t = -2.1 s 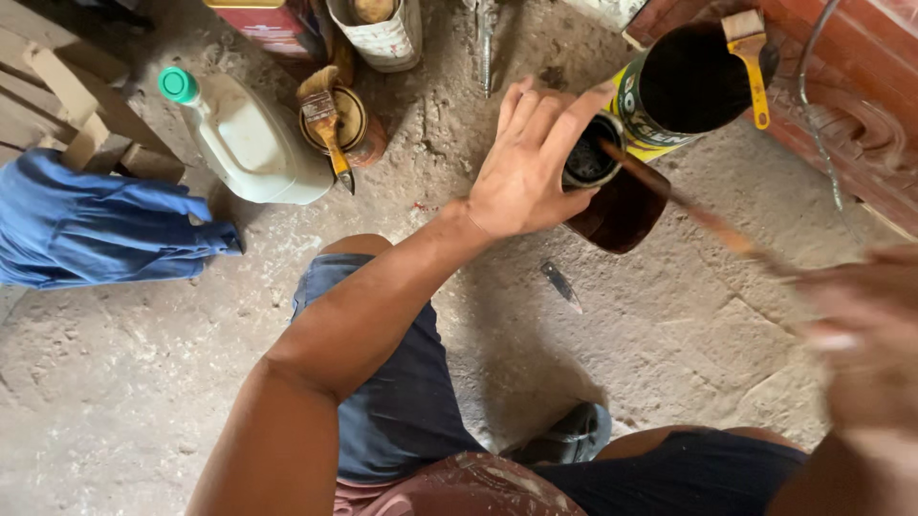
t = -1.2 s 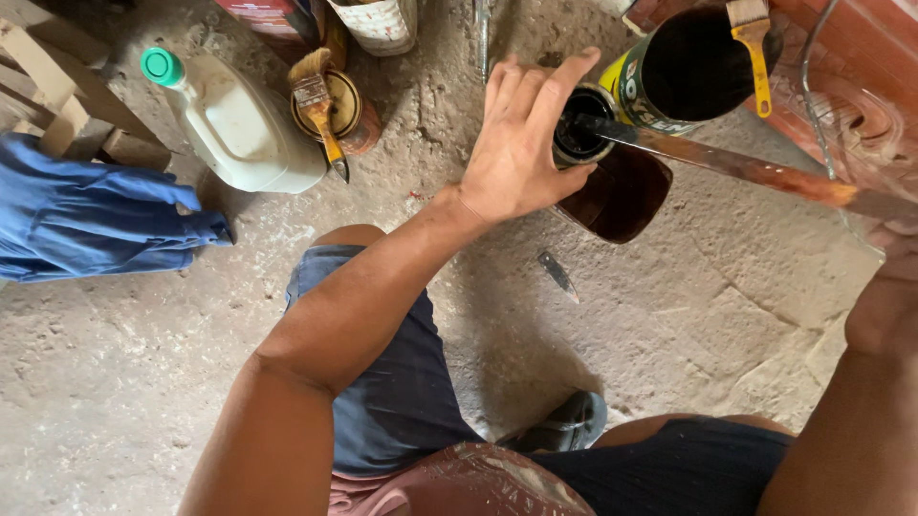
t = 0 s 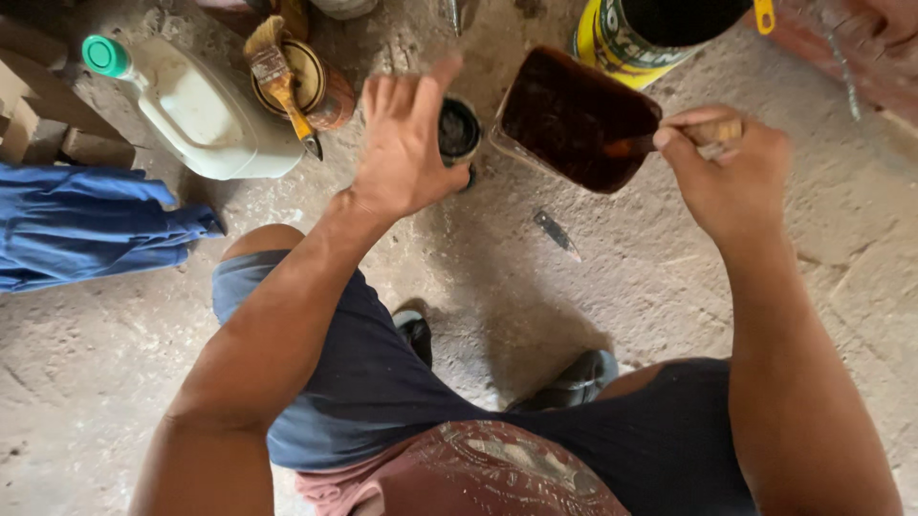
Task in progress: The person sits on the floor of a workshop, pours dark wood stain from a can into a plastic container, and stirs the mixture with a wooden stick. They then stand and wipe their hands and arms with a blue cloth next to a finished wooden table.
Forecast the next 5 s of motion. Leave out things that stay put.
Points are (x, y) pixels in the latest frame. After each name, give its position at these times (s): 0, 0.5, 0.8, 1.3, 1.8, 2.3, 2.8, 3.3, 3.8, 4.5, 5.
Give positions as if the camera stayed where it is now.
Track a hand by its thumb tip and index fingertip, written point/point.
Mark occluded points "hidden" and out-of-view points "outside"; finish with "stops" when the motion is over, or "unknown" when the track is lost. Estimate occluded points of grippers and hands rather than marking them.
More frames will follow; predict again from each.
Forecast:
small round can of dark stain: (452, 132) (492, 236) (488, 236) (482, 230) (475, 224) stops
wooden stirring stick: (671, 139) (659, 136) (662, 133) (642, 135) (627, 149) (655, 139) (682, 112) (675, 107) (559, 129) (644, 151) (623, 131)
rectangular plastic mixing container: (577, 120) (577, 120) (577, 120) (575, 120) (572, 123) (492, 130) (336, 52) (260, 56) (294, 70) (535, 113) (585, 125)
left hand: (460, 160)/(452, 59) (476, 255)/(513, 204) (477, 233)/(511, 209) (552, 166)/(520, 171) (546, 150)/(557, 167) (493, 163)/(506, 170) (468, 104)/(468, 120) (464, 102)/(469, 114) (488, 108)/(502, 116) (565, 137)/(571, 166) (459, 185)/(452, 161)
right hand: (667, 133)/(673, 123) (644, 130)/(652, 121) (641, 130)/(644, 126) (619, 135)/(629, 129) (607, 149)/(616, 140) (682, 147)/(701, 141) (706, 164)/(733, 139) (691, 167)/(718, 148) (577, 131)/(593, 115) (633, 144)/(642, 135) (619, 126)/(626, 119)

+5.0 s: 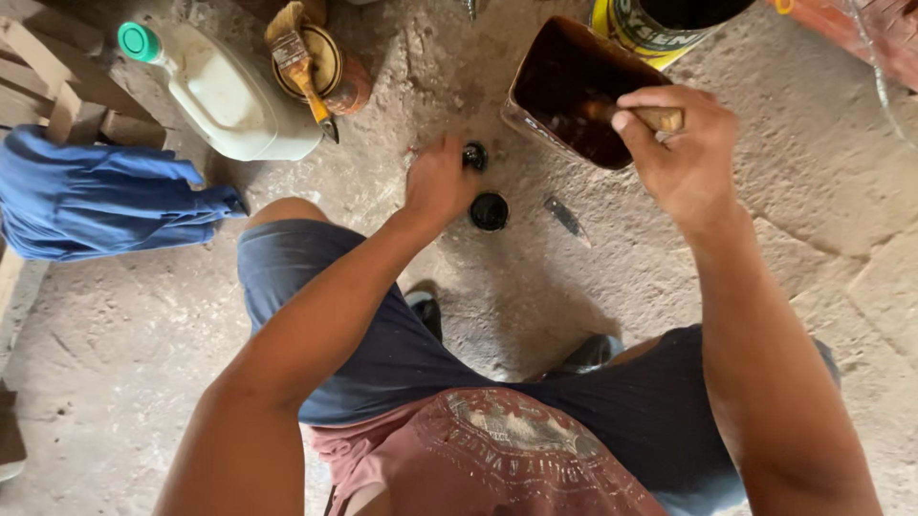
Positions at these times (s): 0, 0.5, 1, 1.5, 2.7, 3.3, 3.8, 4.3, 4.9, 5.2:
small round can of dark stain: (489, 212) (492, 212) (493, 203) (444, 69) (543, 54) (564, 76) (564, 73) (558, 64) (547, 46) (493, 14)
wooden stirring stick: (631, 115) (649, 106) (653, 105) (664, 110) (801, 175) (645, 210) (675, 225) (736, 163) (811, 65) (763, 106)
left hand: (471, 170)/(464, 145) (478, 239)/(491, 184) (495, 228)/(485, 179) (465, 102)/(415, 34) (562, 95)/outside (575, 110)/outside (573, 108)/outside (584, 95)/outside (577, 81)/outside (529, 54)/outside
right hand: (627, 109)/(634, 102) (642, 108)/(644, 99) (643, 113)/(647, 104) (646, 114)/(655, 106) (895, 325)/(912, 314) (652, 277)/(671, 267) (674, 301)/(695, 293) (763, 260)/(786, 251) (869, 142)/(884, 126) (823, 112)/(832, 97)

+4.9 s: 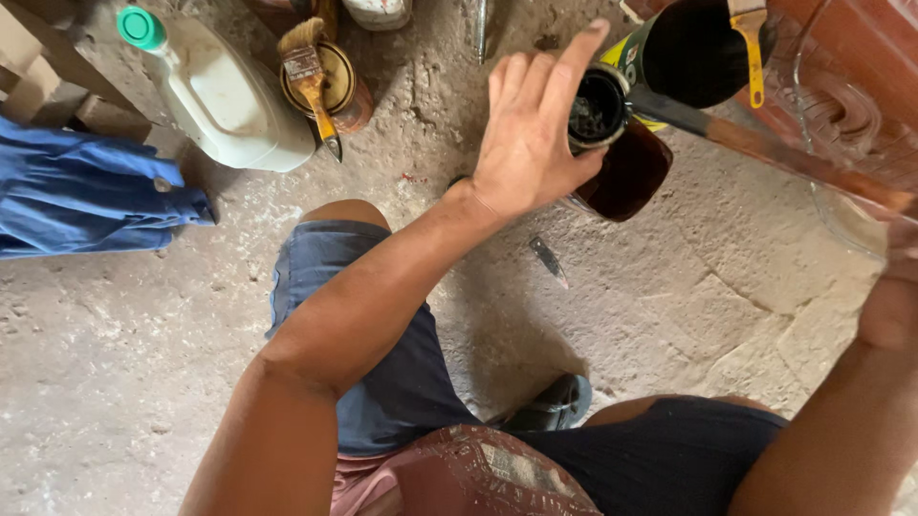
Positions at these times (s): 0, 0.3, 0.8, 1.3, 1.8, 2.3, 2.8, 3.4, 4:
small round can of dark stain: (594, 107) (545, 71) (544, 84) (548, 88) (549, 90) (552, 95) stops
wooden stirring stick: (782, 155) (741, 182) (691, 183) (670, 188) (663, 188) (666, 190) (682, 189) (662, 182) (653, 188)
left hand: (594, 139)/(589, 24) (552, 108)/outside (553, 121)/(523, 3) (557, 126)/(532, 5) (557, 129)/(534, 9) (558, 134)/(537, 14) stops
right hand: (825, 224)/(837, 213) (789, 194)/(797, 183) (679, 179)/(686, 174) (657, 181)/(665, 171) (651, 186)/(658, 176) (651, 187)/(659, 177) (658, 186)/(666, 177) (660, 183)/(669, 170) (651, 186)/(659, 175)

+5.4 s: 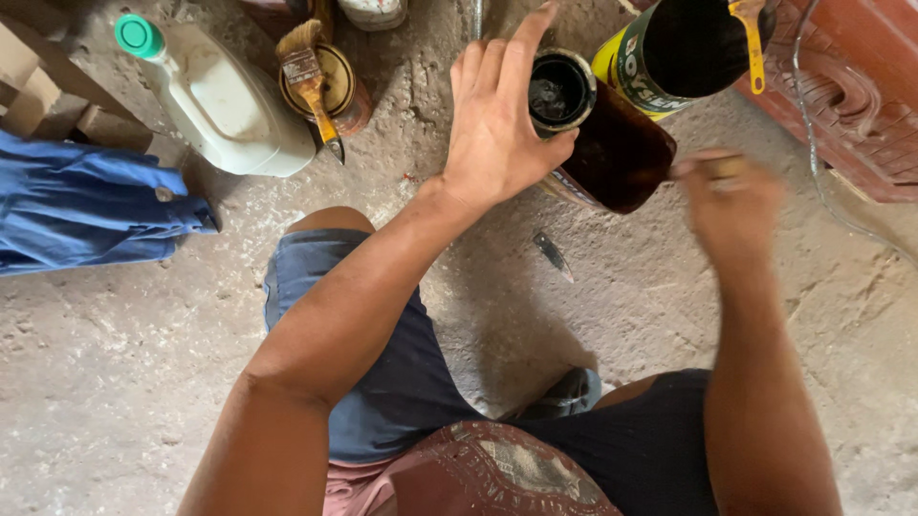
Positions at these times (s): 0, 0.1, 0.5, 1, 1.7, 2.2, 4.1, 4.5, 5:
small round can of dark stain: (558, 90) (556, 88) (554, 87) (577, 99) (607, 130) (603, 123) (562, 94) (492, 195) (497, 263)
wooden stirring stick: (696, 172) (739, 151) (756, 148) (762, 179) (730, 233) (720, 241) hidden (685, 164) (668, 160)
left hand: (563, 131)/(544, 7) (559, 131)/(539, 8) (552, 124)/(526, 10) (566, 134)/(552, 17) (582, 146)/(602, 47) (586, 153)/(605, 45) (551, 130)/(540, 27) (480, 224)/(494, 150) (479, 263)/(513, 232)
right hand: (686, 167)/(690, 168) (756, 157)/(762, 155) (847, 188)/(855, 179) (802, 220)/(817, 204) (752, 346)/(779, 319) (719, 324)/(729, 297) unknown

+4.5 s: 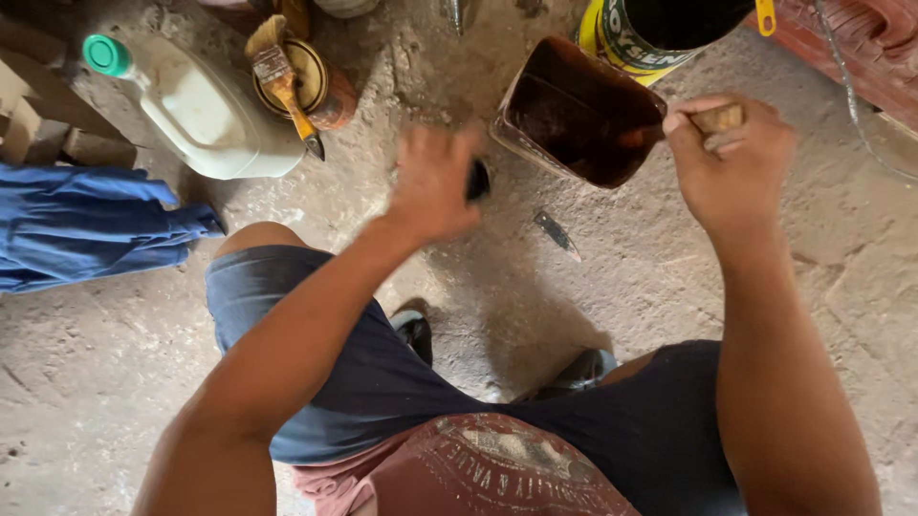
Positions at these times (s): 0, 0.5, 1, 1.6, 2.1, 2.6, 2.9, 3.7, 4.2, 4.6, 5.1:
small round can of dark stain: (470, 179) (496, 247) (488, 245) stops
wooden stirring stick: (681, 126) (662, 124) (637, 132) (652, 128) (720, 196) (770, 177) (798, 150) (788, 95) (639, 131) (648, 109) (632, 110)
rectangular plastic mixing container: (579, 113) (579, 113) (575, 118) (515, 128) (428, 83) (380, 70) (394, 61) (415, 68) (500, 95) (531, 96) (567, 73)
left hand: (470, 209)/(476, 131) (482, 247)/(515, 212) (574, 137)/(559, 162) (515, 157)/(529, 168) (491, 131)/(506, 131) (499, 124)/(516, 122) (506, 116)/(520, 114) (509, 111)/(518, 95) (532, 124)/(533, 116) (545, 123)/(552, 148) (556, 86)/(537, 111)
right hand: (685, 122)/(692, 120) (653, 129)/(660, 121) (625, 138)/(632, 134) (666, 134)/(676, 131) (730, 249)/(760, 226) (805, 309)/(829, 291) (863, 300)/(880, 283) (856, 268)/(854, 250) (609, 124)/(617, 117) (620, 110)/(624, 103) (614, 107)/(620, 93)

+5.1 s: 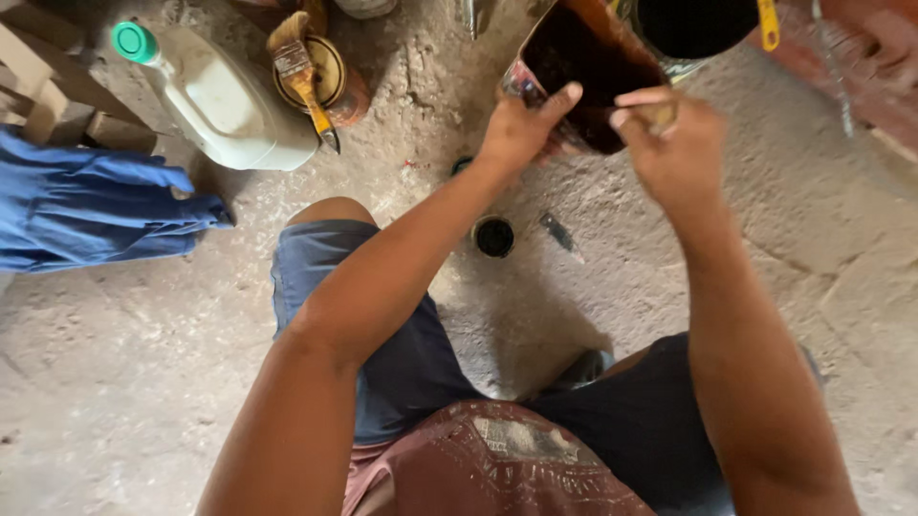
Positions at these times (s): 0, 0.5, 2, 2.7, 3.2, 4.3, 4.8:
small round can lid: (462, 168) hidden (494, 236) (489, 235) (489, 235) (495, 219) hidden
wooden stirring stick: (641, 115) (639, 96) (675, 107) (649, 122) (659, 108) (638, 110) (651, 134)
left hand: (568, 91)/(547, 114) (485, 170)/(484, 143) (486, 253)/(495, 221) (493, 236)/(493, 179) (507, 180)/(503, 166) (486, 233)/(490, 187) unknown
right hand: (624, 111)/(630, 98) (631, 98)/(638, 87) (668, 112)/(682, 113) (636, 126)/(644, 118) (648, 105)/(651, 102) (627, 112)/(635, 107) (647, 142)/(652, 131)

